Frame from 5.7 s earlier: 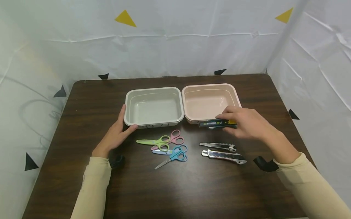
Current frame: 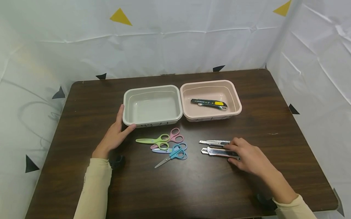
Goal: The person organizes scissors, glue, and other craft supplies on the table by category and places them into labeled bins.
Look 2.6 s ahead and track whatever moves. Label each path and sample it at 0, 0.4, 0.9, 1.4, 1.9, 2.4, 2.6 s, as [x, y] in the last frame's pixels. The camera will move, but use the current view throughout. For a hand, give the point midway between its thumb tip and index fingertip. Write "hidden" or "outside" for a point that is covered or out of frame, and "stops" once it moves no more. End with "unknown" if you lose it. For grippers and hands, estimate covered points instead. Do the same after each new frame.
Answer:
large silver utility knife: [224, 153] [224, 153] [224, 155] [222, 156] [221, 142] [222, 115] [220, 107]
right hand: [225, 152] [225, 152] [224, 153] [224, 154] [223, 140] [223, 116] [222, 109]

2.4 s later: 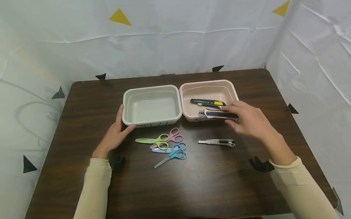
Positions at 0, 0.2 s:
large silver utility knife: [221, 115] [219, 107]
right hand: [223, 116] [222, 109]

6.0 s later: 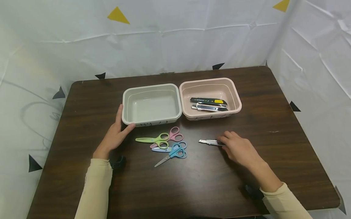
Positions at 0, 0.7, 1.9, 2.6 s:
slim silver utility knife: [217, 143] [214, 152] [214, 104] [213, 96]
right hand: [220, 142] [217, 150] [221, 105] [215, 99]

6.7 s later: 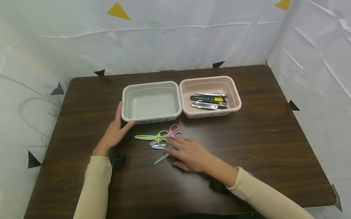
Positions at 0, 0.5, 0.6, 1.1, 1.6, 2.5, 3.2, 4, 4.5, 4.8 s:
turquoise-handled scissors: [168, 154] [169, 153] [169, 153] [170, 154] [170, 155] [165, 147] [163, 116] [156, 108] [159, 112] [158, 113]
right hand: [170, 154] [174, 153] [174, 152] [174, 150] [173, 152] [171, 146] [169, 118] [161, 109] [159, 110] [158, 111]

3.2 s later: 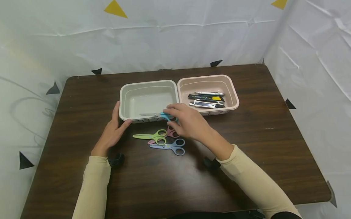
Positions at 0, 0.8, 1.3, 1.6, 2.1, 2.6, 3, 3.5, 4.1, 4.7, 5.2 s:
turquoise-handled scissors: [161, 115] [154, 107] [157, 111] [156, 112] hidden hidden hidden hidden hidden hidden hidden
right hand: [167, 117] [159, 108] [157, 109] [156, 110] [158, 111] [156, 109] [157, 106] [156, 115] [157, 136] stops

